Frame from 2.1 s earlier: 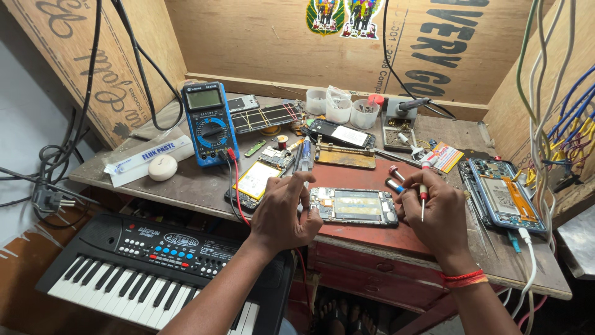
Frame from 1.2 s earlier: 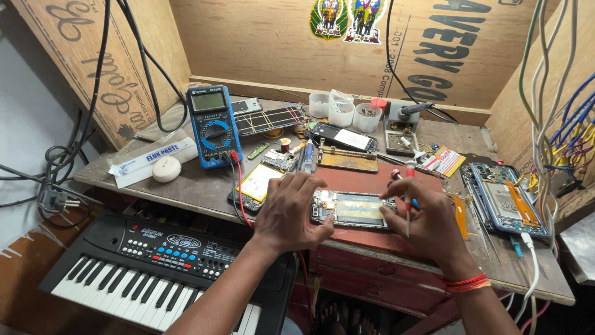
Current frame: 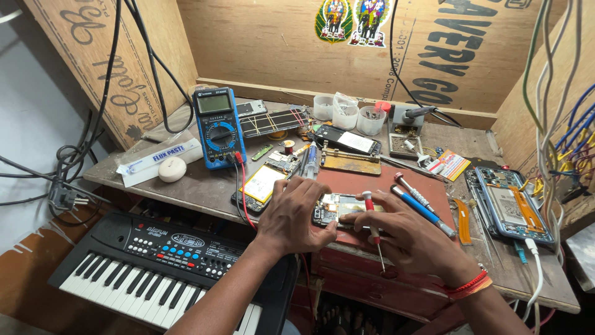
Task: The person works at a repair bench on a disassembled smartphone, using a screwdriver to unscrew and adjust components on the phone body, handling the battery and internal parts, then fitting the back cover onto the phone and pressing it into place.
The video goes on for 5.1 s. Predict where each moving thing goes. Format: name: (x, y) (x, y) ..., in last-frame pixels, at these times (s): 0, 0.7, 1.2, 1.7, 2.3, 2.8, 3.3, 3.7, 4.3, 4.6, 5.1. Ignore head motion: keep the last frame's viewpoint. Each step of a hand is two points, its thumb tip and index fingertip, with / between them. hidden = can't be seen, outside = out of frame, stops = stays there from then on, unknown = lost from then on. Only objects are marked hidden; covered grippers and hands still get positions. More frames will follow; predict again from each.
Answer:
red-handled precision screwdriver: (374, 228) (394, 202) (402, 202) (450, 192) (443, 195) (455, 182) (442, 180) (425, 183) (425, 184) (417, 185) (406, 175)
left hand: (332, 226)/(326, 193) (314, 209)/(305, 162) (334, 252)/(344, 208) (335, 262)/(350, 223) stops
right hand: (384, 244)/(349, 220) (377, 217)/(382, 207) (393, 212)/(387, 194) (434, 180)/(430, 172) (427, 182)/(424, 174) (442, 197)/(445, 156) (417, 186)/(414, 175) (405, 193)/(402, 186) (402, 195)/(400, 188) (397, 197)/(396, 192) (392, 191)/(389, 190)

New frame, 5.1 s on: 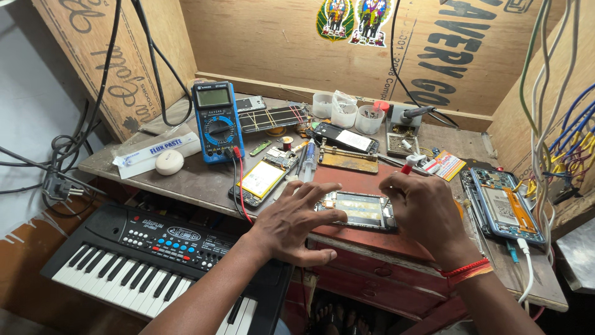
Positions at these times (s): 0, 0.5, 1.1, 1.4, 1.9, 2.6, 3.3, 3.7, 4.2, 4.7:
red-handled precision screwdriver: (403, 173) (429, 165) (414, 155) (421, 150) (407, 154) (404, 155) (403, 157) (398, 158) stops
left hand: (329, 257)/(341, 220) (331, 256)/(343, 218) (331, 216)/(315, 162) (336, 224)/(321, 184) (339, 230)/(324, 194) (340, 230)/(331, 197) (340, 234)/(331, 185) (340, 233)/(325, 185) stops
right hand: (388, 188)/(385, 187) (400, 175)/(403, 173) (406, 159)/(433, 122) (406, 157)/(461, 121) (394, 159)/(426, 128) (389, 161)/(418, 129) (387, 163)/(418, 129) (384, 165)/(408, 130) stops

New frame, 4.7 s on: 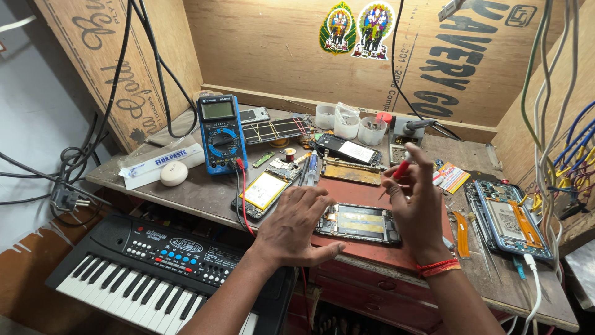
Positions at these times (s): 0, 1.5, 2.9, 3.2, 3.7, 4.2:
red-handled precision screwdriver: (397, 174) hidden (381, 145) (343, 185) (344, 211) (375, 199)
white phone battery: (356, 152) hidden (350, 167) (331, 204) (321, 199) (359, 212)
opened smartphone body with gold-striped battery bay: (358, 223) (330, 217) (312, 224) (314, 230) (314, 230) (330, 227)
left hand: (341, 249)/(327, 199) (336, 244)/(318, 193) (328, 219)/(311, 179) (320, 211)/(309, 206) (315, 206)/(306, 211) (312, 220)/(310, 192)
right hand: (385, 178)/(406, 145) (328, 151)/(370, 131) (371, 147)/(364, 146) (337, 189)/(329, 183) (321, 222)/(330, 183) (364, 232)/(356, 193)

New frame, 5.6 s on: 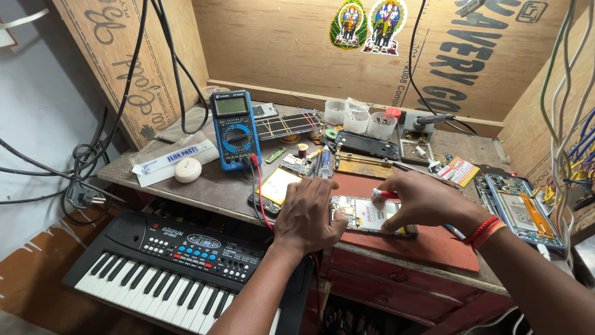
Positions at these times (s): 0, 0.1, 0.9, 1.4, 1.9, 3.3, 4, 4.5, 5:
red-handled precision screwdriver: (386, 195) (387, 195) (377, 195) (360, 192) (361, 189) (354, 188) (423, 170) (434, 171) (437, 169)
opened smartphone body with gold-striped battery bay: (372, 215) (372, 216) (378, 223) (374, 226) (368, 223) (369, 223) (384, 216) (406, 206) (412, 203)
left hand: (337, 214)/(331, 186) (336, 214)/(331, 186) (340, 217)/(338, 194) (340, 218)/(339, 191) (337, 217)/(334, 188) (338, 215)/(335, 185) (341, 234)/(350, 211) (341, 235)/(352, 215) (342, 235)/(354, 216)
right hand: (385, 233)/(380, 201) (385, 233)/(380, 201) (387, 212)/(387, 208) (365, 218)/(367, 210) (361, 219)/(368, 209) (358, 216)/(364, 214) (435, 145)/(414, 158) (448, 146)/(421, 159) (452, 145)/(424, 158)

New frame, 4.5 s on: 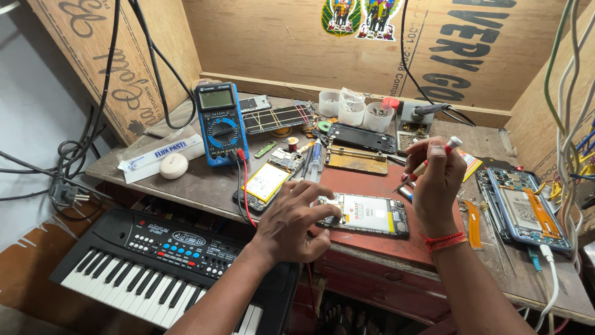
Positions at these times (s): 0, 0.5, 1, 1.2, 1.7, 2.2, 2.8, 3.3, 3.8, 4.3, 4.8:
left hand: (321, 236)/(334, 215) (323, 235)/(336, 215) (323, 232)/(334, 208) (321, 231)/(331, 207) (323, 237)/(334, 214) (325, 239)/(337, 215) (334, 214)/(321, 168) (336, 220)/(323, 164) (337, 220)/(323, 162) (337, 219)/(331, 165) (350, 227)/(353, 183)
right hand: (438, 140)/(410, 155) (441, 139)/(413, 154) (445, 140)/(415, 154) (449, 139)/(417, 155) (461, 139)/(423, 155) (460, 139)/(422, 155) (457, 141)/(423, 157) (455, 140)/(420, 157) stops

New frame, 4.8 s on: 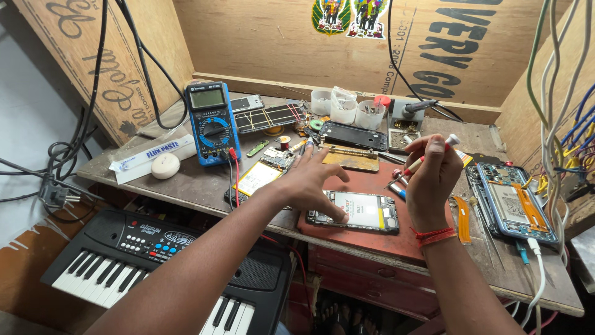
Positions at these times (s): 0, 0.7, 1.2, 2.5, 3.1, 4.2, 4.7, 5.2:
red-handled precision screwdriver: (417, 164) (419, 164) (410, 168) (415, 145) (404, 151) (411, 149) (416, 151) (410, 154)
left hand: (342, 224)/(345, 181) (355, 241)/(334, 179) (345, 262)/(333, 218) (343, 260)/(338, 183) (344, 257)/(341, 188) (345, 254)/(338, 198) (345, 224)/(315, 164) (347, 234)/(321, 166)
right hand: (441, 136)/(409, 153) (439, 136)/(414, 159) (416, 137)/(406, 168) (402, 138)/(403, 127) (388, 141)/(395, 134) (397, 138)/(398, 130) (400, 139)/(403, 134) (395, 141)/(398, 137)

